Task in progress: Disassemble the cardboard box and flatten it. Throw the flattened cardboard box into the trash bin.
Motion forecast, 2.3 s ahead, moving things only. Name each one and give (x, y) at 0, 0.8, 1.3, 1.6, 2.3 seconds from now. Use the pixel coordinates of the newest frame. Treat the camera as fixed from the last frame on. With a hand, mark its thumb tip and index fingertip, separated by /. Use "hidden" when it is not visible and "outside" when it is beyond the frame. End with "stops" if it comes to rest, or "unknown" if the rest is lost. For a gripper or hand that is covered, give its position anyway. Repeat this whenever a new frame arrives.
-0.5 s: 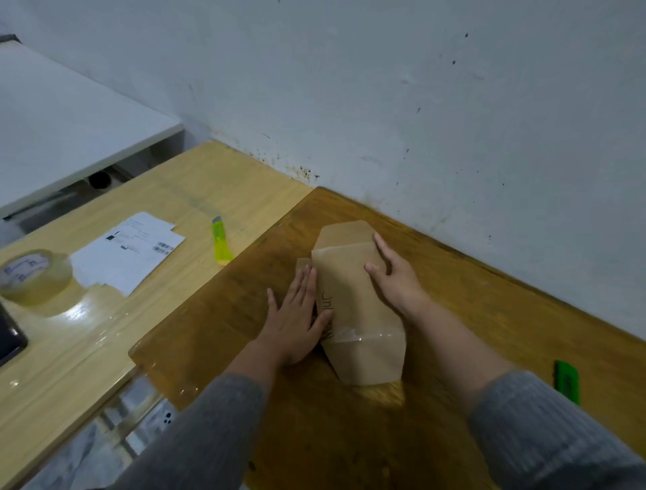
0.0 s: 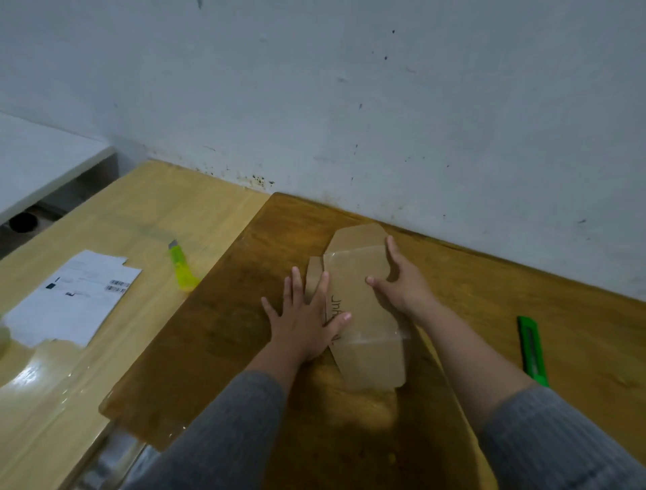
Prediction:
flattened brown cardboard box: (363, 303) (572, 379) outside outside outside
left hand: (350, 311)/(324, 267) (562, 380)/(538, 271) outside outside outside
right hand: (367, 274)/(393, 231) (583, 382)/outside unknown

